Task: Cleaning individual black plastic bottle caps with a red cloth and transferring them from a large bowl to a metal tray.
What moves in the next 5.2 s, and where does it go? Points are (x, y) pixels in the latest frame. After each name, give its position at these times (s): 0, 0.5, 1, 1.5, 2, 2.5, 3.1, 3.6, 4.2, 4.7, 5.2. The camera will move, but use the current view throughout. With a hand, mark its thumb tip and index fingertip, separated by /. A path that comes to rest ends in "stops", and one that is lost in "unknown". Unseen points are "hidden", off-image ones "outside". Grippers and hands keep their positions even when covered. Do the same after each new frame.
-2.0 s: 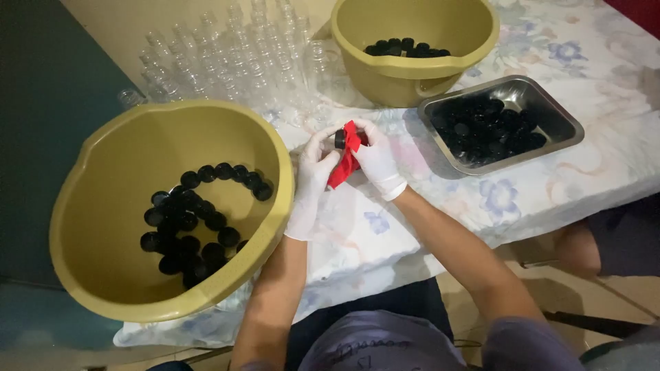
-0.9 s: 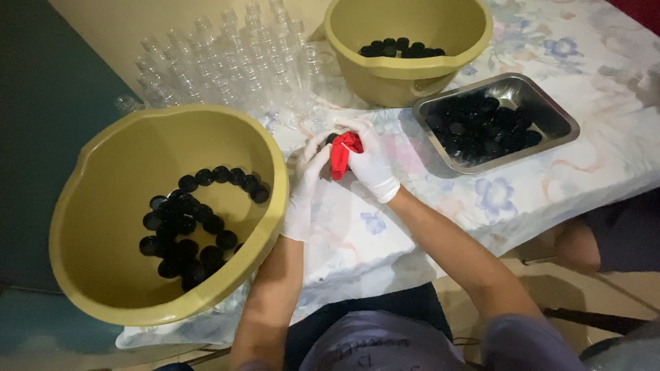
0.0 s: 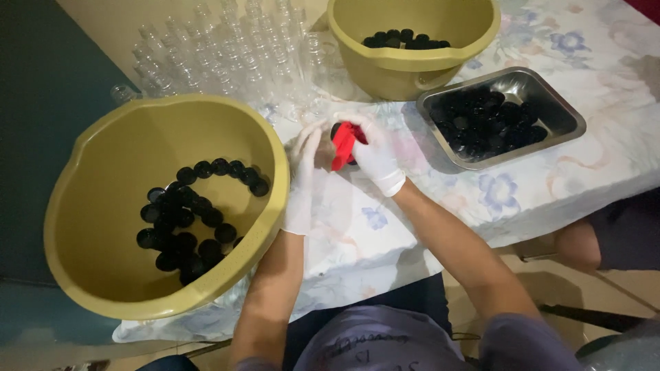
red cloth: (344, 144) (341, 148) (346, 153) (349, 141) (340, 149) (345, 146) (346, 142) (333, 149) (334, 162) (355, 142) (349, 147)
black bottle cap: (336, 131) (337, 134) (338, 136) (341, 126) (336, 132) (336, 129) (337, 134) (330, 136) (323, 138) (320, 135) (328, 131)
left hand: (317, 130)/(321, 120) (330, 137)/(334, 133) (339, 147)/(340, 120) (324, 135)/(326, 128) (330, 134)/(330, 134) (333, 133)/(337, 123) (343, 146)/(337, 118) (319, 128)/(325, 126) (314, 128)/(317, 126) (314, 114)/(332, 121) (323, 129)/(325, 122)
right hand: (342, 133)/(339, 118) (333, 139)/(334, 125) (346, 141)/(339, 122) (343, 129)/(345, 111) (338, 138)/(336, 125) (340, 138)/(341, 121) (342, 136)/(342, 111) (340, 135)/(336, 134) (329, 153)/(331, 138) (364, 118)/(357, 110) (355, 120)/(353, 112)

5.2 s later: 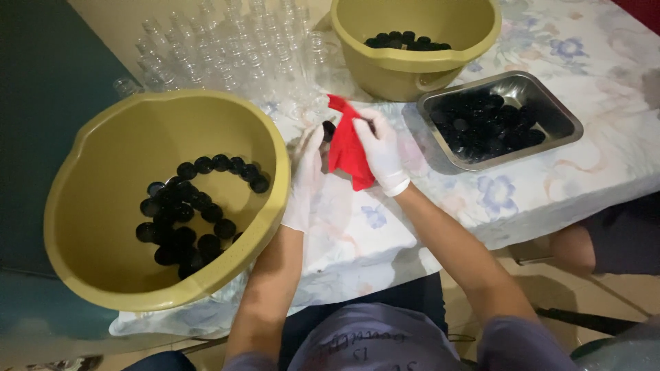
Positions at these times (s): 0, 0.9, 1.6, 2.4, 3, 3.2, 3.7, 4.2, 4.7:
red cloth: (349, 146) (363, 138) (353, 150) (354, 151) (344, 158) (335, 160) (337, 166) stops
black bottle cap: (328, 131) (338, 135) (340, 138) (340, 133) hidden hidden hidden hidden hidden
left hand: (324, 128)/(326, 122) (337, 133)/(338, 131) (351, 145)/(345, 137) (337, 132)/(338, 128) (332, 130)/(336, 127) (303, 128)/(312, 129) (318, 128)/(326, 133) (315, 132)/(322, 136) (330, 125)/(336, 130)
right hand: (356, 120)/(354, 113) (377, 108)/(373, 106) (347, 126)/(342, 121) (346, 123)/(342, 120) (336, 134)/(336, 133) (325, 154)/(330, 137) (330, 152)/(337, 147) (326, 153)/(337, 148) (318, 160)/(331, 152)

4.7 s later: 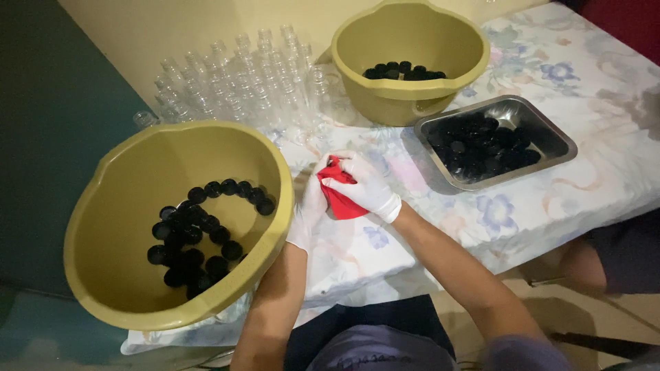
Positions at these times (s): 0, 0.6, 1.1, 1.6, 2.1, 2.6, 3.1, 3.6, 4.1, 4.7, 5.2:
red cloth: (338, 192) (357, 173) (347, 178) (345, 179) (346, 180) (352, 179) (349, 182) (351, 181) (351, 177) (357, 185) (345, 181)
left hand: (331, 151)/(337, 156) (345, 161)/(348, 157) (336, 155)/(338, 156) (339, 158)/(337, 158) (340, 157)/(338, 155) (343, 158)/(341, 159) (339, 154)/(339, 152) (338, 157)/(338, 158) (337, 153)/(337, 154) (339, 154)/(342, 151) (324, 148)/(329, 152)
right hand: (321, 184)/(332, 176) (361, 141)/(355, 141) (337, 160)/(336, 151) (332, 153)/(326, 144) (345, 152)/(338, 144) (350, 152)/(346, 144) (344, 154)/(342, 147) (350, 150)/(346, 148) (352, 147)/(350, 144) (345, 153)/(348, 153) (326, 169)/(336, 154)

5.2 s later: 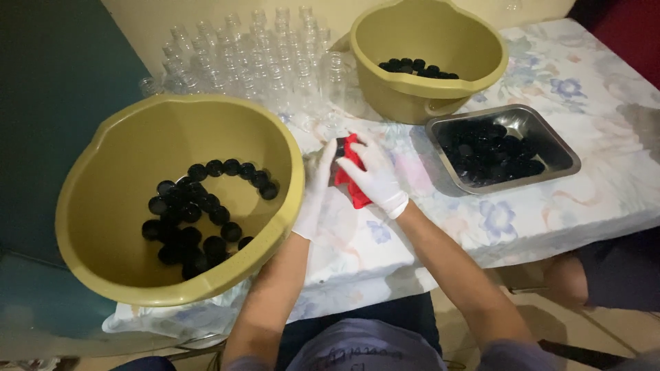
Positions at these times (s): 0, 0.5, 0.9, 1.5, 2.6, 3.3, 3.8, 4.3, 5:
left hand: (333, 138)/(336, 143) (351, 149)/(352, 148) (357, 154)/(352, 142) (341, 144)/(345, 138) (342, 140)/(346, 142) (334, 134)/(346, 134) (336, 138)/(345, 138) (336, 135)/(345, 135) (340, 138)/(338, 137)
right hand: (333, 159)/(345, 144) (354, 143)/(353, 149) (346, 143)/(342, 141) (343, 152)/(346, 147) (339, 155)/(345, 159) (330, 164)/(342, 163) (333, 161)/(343, 163) (335, 157)/(343, 159) (338, 153)/(345, 150)

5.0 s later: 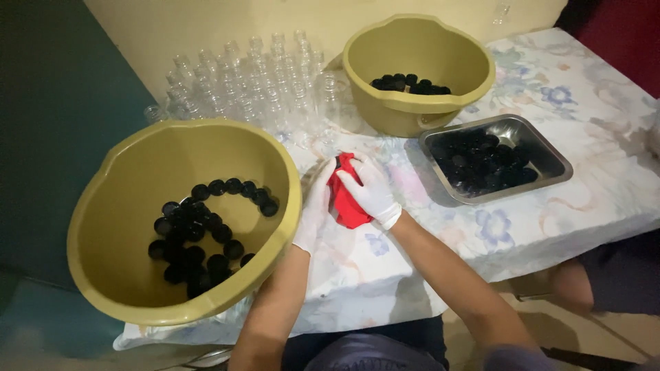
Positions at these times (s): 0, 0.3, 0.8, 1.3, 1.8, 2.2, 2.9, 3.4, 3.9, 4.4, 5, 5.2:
left hand: (336, 157)/(334, 155) (328, 151)/(339, 151) (346, 165)/(345, 162) (352, 180)/(349, 164) (345, 175)/(345, 158) (347, 174)/(346, 159) (352, 179)/(348, 160) (331, 158)/(336, 158) (336, 157)/(340, 155) (342, 159)/(343, 164) (336, 152)/(341, 153) (320, 157)/(330, 158)
right hand: (334, 171)/(342, 168) (333, 174)/(341, 170) (349, 158)/(350, 170) (346, 159)/(349, 177) (337, 169)/(343, 176) (337, 166)/(342, 174) (352, 159)/(347, 172) (332, 172)/(341, 175) (334, 170)/(341, 175) (338, 167)/(343, 172) (331, 177)/(339, 176) (326, 180)/(337, 180)

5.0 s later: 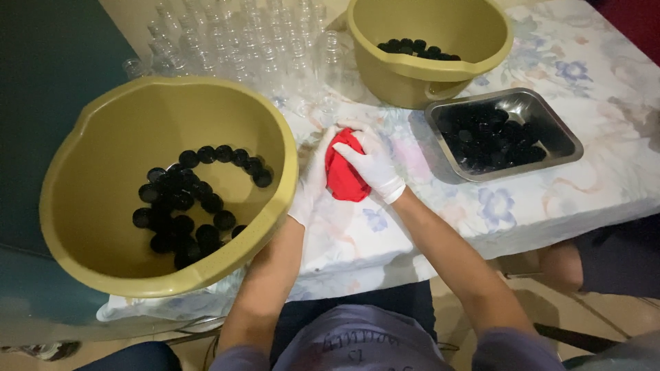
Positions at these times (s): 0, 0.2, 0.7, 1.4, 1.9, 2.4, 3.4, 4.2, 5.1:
red cloth: (344, 168) (344, 168) (346, 170) (343, 169) (342, 169) (342, 169) (341, 168) (342, 150) (350, 150)
black bottle cap: hidden hidden hidden (330, 140) (328, 141) (328, 140) hidden (328, 120) (339, 127)
left hand: (339, 119)/(344, 121) (320, 125)/(331, 126) (325, 129)/(326, 132) (323, 125)/(329, 127) (316, 121)/(330, 123) (318, 124)/(337, 126) (328, 121)/(343, 126) (336, 129)/(321, 107) (338, 128)/(335, 116)
right hand: (332, 146)/(340, 146) (327, 149)/(339, 149) (329, 147)/(343, 148) (330, 149)/(339, 148) (328, 152)/(337, 149) (327, 151)/(339, 149) (329, 150)/(340, 146) (345, 132)/(351, 140) (343, 141)/(351, 123)

